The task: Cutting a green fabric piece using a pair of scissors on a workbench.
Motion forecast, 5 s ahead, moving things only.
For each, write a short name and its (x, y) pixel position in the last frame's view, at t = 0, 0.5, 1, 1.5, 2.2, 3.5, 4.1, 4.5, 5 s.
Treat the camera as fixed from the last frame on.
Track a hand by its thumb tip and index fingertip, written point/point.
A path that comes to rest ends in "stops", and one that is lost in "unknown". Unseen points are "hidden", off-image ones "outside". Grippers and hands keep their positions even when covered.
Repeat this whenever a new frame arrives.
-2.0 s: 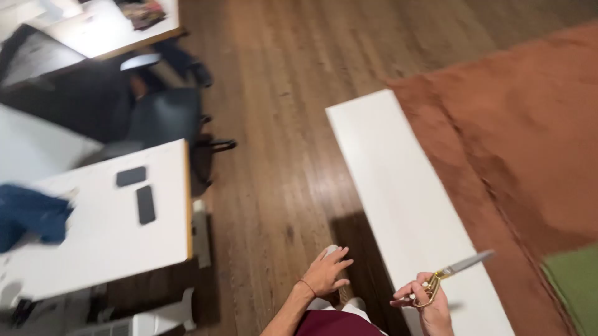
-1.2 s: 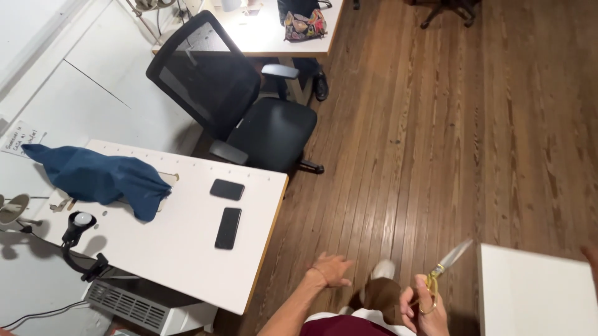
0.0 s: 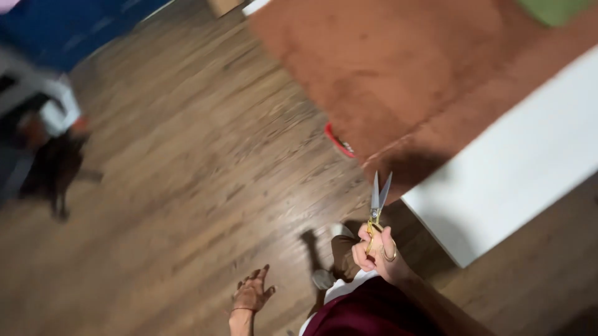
gold-handled scissors: (375, 215) (349, 163) (316, 46) (315, 2) outside outside outside outside outside
left hand: (273, 288)/(266, 264) (280, 199)/(287, 179) (261, 98)/(270, 86) (256, 28)/(267, 20) outside outside outside outside outside
right hand: (391, 226)/(366, 241) (353, 175)/(331, 183) (315, 53)/(300, 65) (309, 5)/(296, 11) outside outside outside outside outside

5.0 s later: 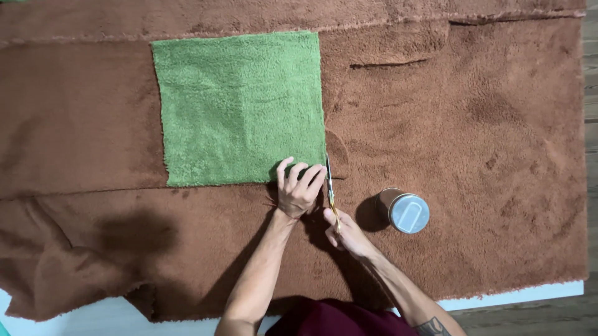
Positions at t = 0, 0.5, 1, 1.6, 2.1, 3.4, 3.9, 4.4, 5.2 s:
gold-handled scissors: (332, 196) (333, 198) (337, 196) (331, 184) (327, 178) (320, 174) (331, 177) (317, 163) (316, 157)
left hand: (321, 176)/(322, 167) (323, 183)/(324, 174) (324, 184)/(326, 176) (322, 185)/(322, 176) (317, 183)/(316, 176) (312, 178)/(308, 173) (304, 171)/(300, 162) stops
right hand: (328, 212)/(328, 224) (329, 213)/(330, 227) (330, 210)/(333, 224) (333, 193)/(329, 211) (326, 187)/(321, 204) (321, 180)/(316, 201) (336, 187)/(333, 212) (319, 170)/(314, 194) (317, 167)/(314, 186)

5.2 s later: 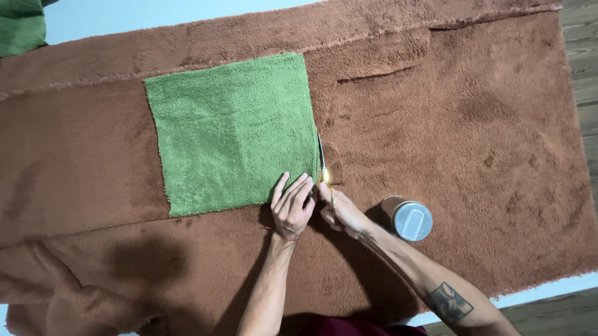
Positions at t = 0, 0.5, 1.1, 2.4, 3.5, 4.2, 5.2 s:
gold-handled scissors: (325, 174) (325, 171) (327, 163) (328, 152) (322, 136) (327, 125) (322, 112)
left hand: (309, 189)/(309, 182) (311, 191)/(309, 184) (313, 189)/(311, 184) (314, 197)/(310, 191) (319, 205)/(318, 196) (321, 207)/(321, 199) (320, 210)/(319, 203)
right hand: (324, 185)/(319, 202) (321, 182)/(316, 198) (325, 169)/(321, 189) (322, 158)/(324, 178) (317, 144)/(323, 163) (323, 130)/(326, 151) (319, 117)/(322, 138)

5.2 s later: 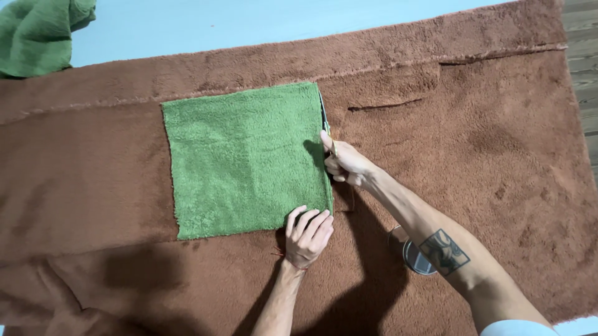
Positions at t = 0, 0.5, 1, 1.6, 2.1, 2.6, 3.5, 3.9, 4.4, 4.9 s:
gold-handled scissors: (326, 127) (319, 127) (316, 125) (317, 119) (318, 114) (324, 119) (442, 209) (479, 231) (494, 226) (506, 213)
small brown fabric scrap: (344, 197) (344, 197) (344, 197) (344, 197) (344, 197) (344, 197) (376, 212) (392, 219) (426, 196) (426, 196)
left hand: (330, 224)/(329, 216) (327, 225)/(326, 218) (325, 227)/(324, 221) (326, 231)/(325, 223) (328, 233)/(326, 226) (331, 235)/(329, 228) (332, 211)/(333, 190) (373, 218)/(365, 193) (337, 132)/(335, 130) (326, 159)/(315, 140)
right hand: (323, 132)/(327, 152) (318, 133)/(321, 154) (316, 127)/(316, 152) (313, 124)/(318, 147) (315, 118)/(320, 140) (317, 126)/(322, 142) (461, 222)/(429, 237) (498, 248)/(463, 259) (514, 246)/(474, 253) (528, 233)/(482, 241)

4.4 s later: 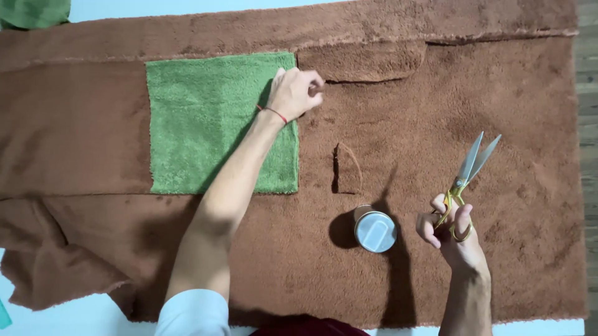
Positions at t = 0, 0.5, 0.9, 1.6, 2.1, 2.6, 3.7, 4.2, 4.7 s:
gold-handled scissors: (459, 186) (474, 172) (476, 169) (479, 176) (485, 227) outside (474, 303) (331, 275) outside
small brown fabric scrap: (348, 172) (348, 172) (348, 172) (348, 172) (369, 175) (358, 184) (399, 150) hidden hidden
left hand: (311, 96)/(309, 94) (299, 125)/(287, 106) (290, 118)/(286, 104) (313, 126)/(293, 93) (355, 163)/(358, 129) (329, 149)/(344, 139) (381, 129)/(385, 129) (541, 148)/(527, 142) (398, 159)/(394, 160)
right hand: (474, 204)/(440, 213) (492, 192)/(450, 201) (496, 191)/(452, 198) (498, 198)/(453, 205) (505, 256)/(458, 248) outside (461, 299)/(447, 288) (333, 257)/(325, 244) outside

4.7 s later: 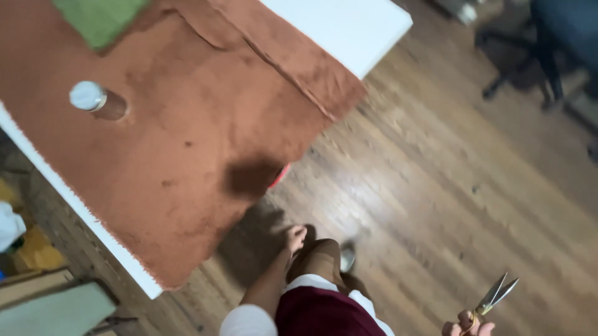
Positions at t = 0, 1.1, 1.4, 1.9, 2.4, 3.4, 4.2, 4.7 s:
gold-handled scissors: (482, 309) (521, 15) outside outside outside outside outside outside
left hand: (313, 215)/(312, 213) outside outside outside outside outside outside outside
right hand: (495, 295)/(485, 302) (559, 12)/(517, 50) outside/(522, 19) outside outside outside outside outside

